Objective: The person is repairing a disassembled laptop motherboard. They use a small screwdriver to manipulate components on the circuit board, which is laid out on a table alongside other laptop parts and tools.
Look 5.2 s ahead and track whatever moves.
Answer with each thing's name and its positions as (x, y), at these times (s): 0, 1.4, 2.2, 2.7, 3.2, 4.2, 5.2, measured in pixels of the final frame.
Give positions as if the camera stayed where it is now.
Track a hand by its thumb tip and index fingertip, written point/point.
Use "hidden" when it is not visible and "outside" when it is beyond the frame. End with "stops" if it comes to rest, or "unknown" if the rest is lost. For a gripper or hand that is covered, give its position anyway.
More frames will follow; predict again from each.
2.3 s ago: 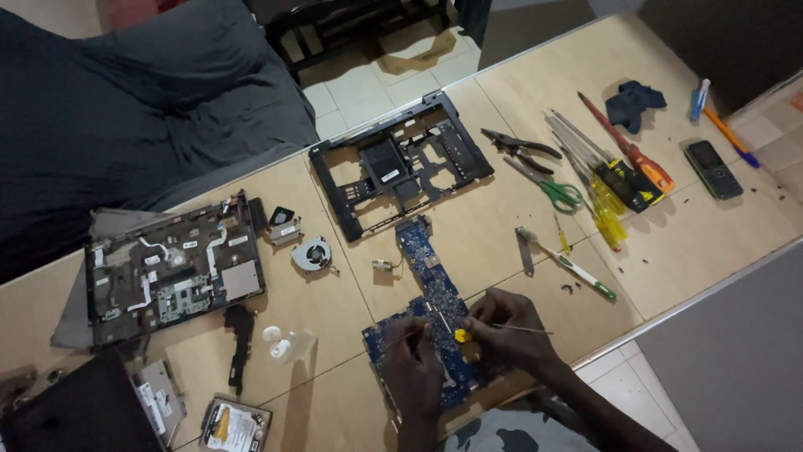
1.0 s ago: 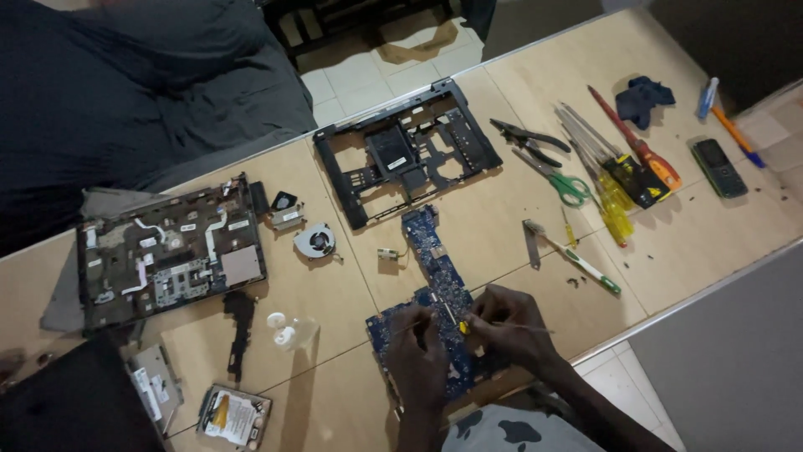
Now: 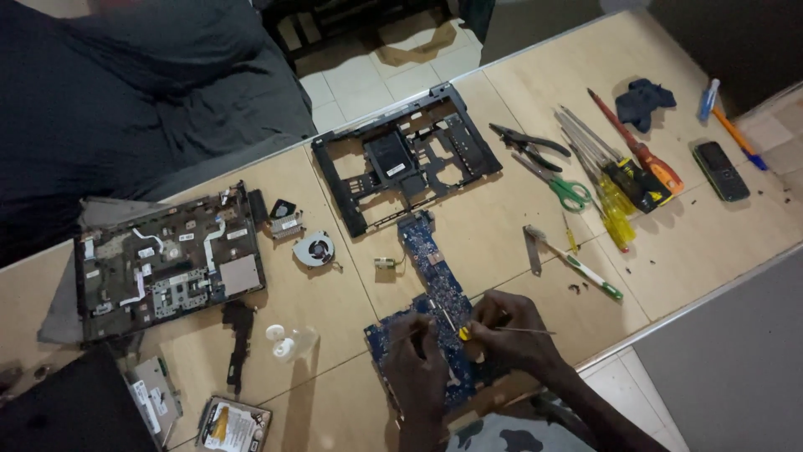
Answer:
thin metal screwdriver: (521, 330) (521, 335) (521, 305) (516, 285) (521, 285) (517, 282) (511, 282)
thin metal probe tool: (414, 333) (417, 330) (429, 333) (394, 345) stops
left hand: (430, 325)/(427, 321) (438, 327)/(433, 323) (439, 325)/(439, 326) (419, 336)/(418, 333) stops
right hand: (467, 326)/(482, 331) (469, 325)/(483, 328) (476, 312)/(478, 314) (507, 285)/(505, 295) (502, 286)/(495, 299) (497, 285)/(491, 302) (490, 284)/(488, 297)

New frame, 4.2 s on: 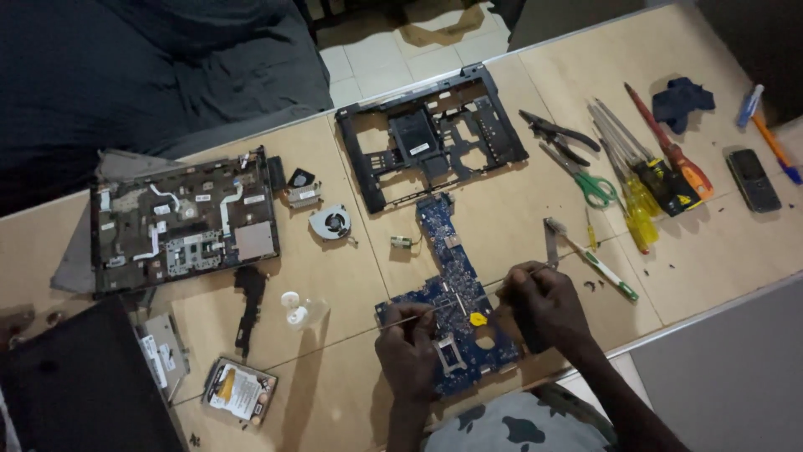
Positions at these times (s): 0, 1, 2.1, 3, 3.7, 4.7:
thin metal screwdriver: (533, 271) (527, 270) (529, 269) (515, 271) stops
right hand: (513, 273)/(504, 289) (506, 271)/(501, 284) (518, 262)/(505, 274) (514, 260)/(502, 274) (514, 256)/(502, 268) (513, 255)/(499, 265)

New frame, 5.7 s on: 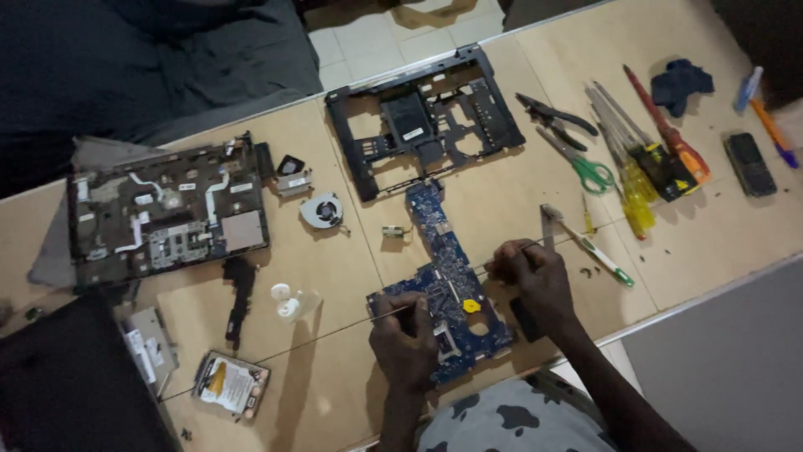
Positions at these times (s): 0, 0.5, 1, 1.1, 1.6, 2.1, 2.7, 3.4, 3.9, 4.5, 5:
thin metal screwdriver: (512, 252) (515, 255) (519, 256) (520, 255) (519, 259) (519, 266) (523, 300) (528, 277) stops
thin metal probe tool: (397, 310) (396, 310) (396, 310) (395, 311) (396, 310) (397, 310) (396, 309) (404, 303) (414, 303) stops
left hand: (422, 300)/(415, 299) (422, 300)/(417, 299) (423, 301)/(418, 300) (419, 301)/(416, 301) (422, 301)/(417, 300) (423, 300)/(418, 298) (421, 298)/(417, 297) (435, 296)/(435, 296) stops
right hand: (505, 245)/(494, 259) (491, 259)/(496, 259) (500, 257)/(502, 260) (497, 256)/(503, 261) (495, 260)/(499, 263) (485, 268)/(496, 270) (481, 284)/(490, 290) (503, 282)/(496, 273) (503, 268)/(490, 282) stops

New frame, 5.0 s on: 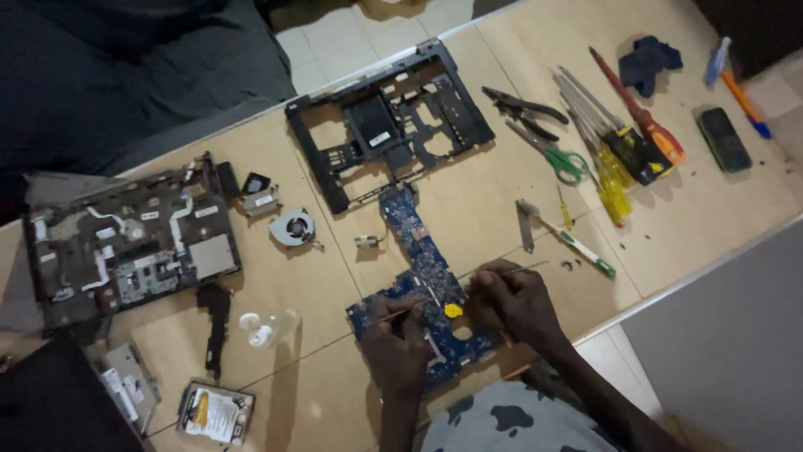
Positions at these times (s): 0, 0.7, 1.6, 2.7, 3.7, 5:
thin metal screwdriver: (508, 272) (507, 261) (491, 266) (487, 265) (485, 255) (486, 238)
right hand: (481, 273)/(472, 283) (482, 263)/(476, 274) (476, 260)/(471, 276) (479, 256)/(473, 272) (472, 249)/(466, 268) (467, 243)/(462, 256)

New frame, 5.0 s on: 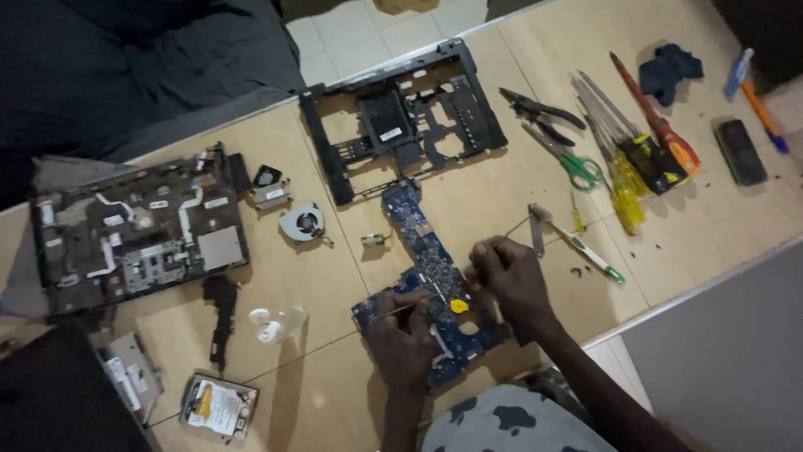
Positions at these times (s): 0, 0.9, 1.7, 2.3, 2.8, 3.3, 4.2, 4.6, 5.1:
blue laptop motherboard: (434, 299) (434, 299) (430, 295) (422, 309) stops
thin metal screwdriver: (498, 242) (512, 246) (504, 268) (501, 316) (477, 337) (476, 334) (482, 331) (473, 342) (464, 346)
thin metal probe tool: (400, 310) (399, 307) (371, 330) (358, 340) (371, 326) stops
left hand: (422, 299)/(421, 301) (422, 298)/(422, 297) (392, 317)/(390, 323) (386, 329)/(385, 329) (394, 312)/(395, 313) (393, 314)/(391, 319) stops
right hand: (478, 246)/(473, 260) (489, 252)/(480, 267) (482, 274)/(480, 278) (454, 308)/(465, 312) (435, 314)/(451, 328) (433, 309)/(445, 320) (436, 311)/(452, 322) (431, 315)/(442, 329) (427, 319)/(438, 334)

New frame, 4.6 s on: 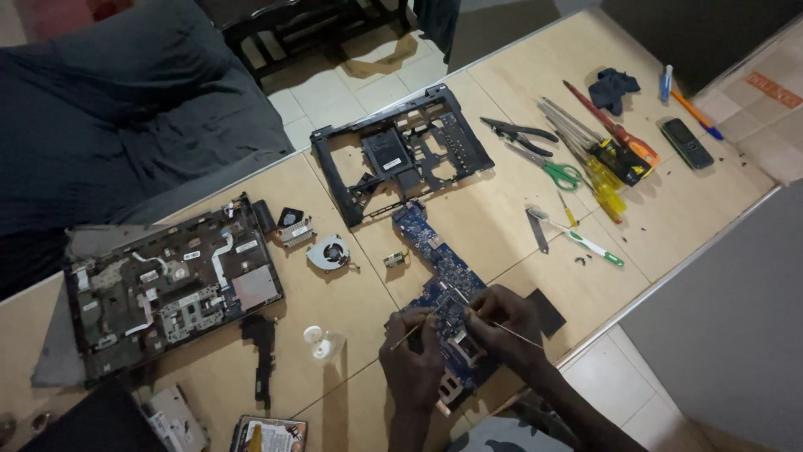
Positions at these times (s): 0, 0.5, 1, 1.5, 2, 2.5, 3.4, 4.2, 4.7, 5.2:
thin metal screwdriver: (508, 330) (501, 334) (501, 345) (501, 349) stops
thin metal probe tool: (406, 335) (406, 335) (408, 336) (411, 336) (407, 337) (405, 354) stops
left hand: (429, 318)/(427, 321) (428, 319)/(426, 321) (429, 318)/(426, 321) (428, 315)/(425, 318) (430, 319)/(428, 322) (425, 333)/(421, 333) stops
right hand: (464, 314)/(478, 323) (462, 316)/(476, 328) (463, 319)/(476, 331) (461, 317)/(477, 332) (459, 326)/(472, 336) stops

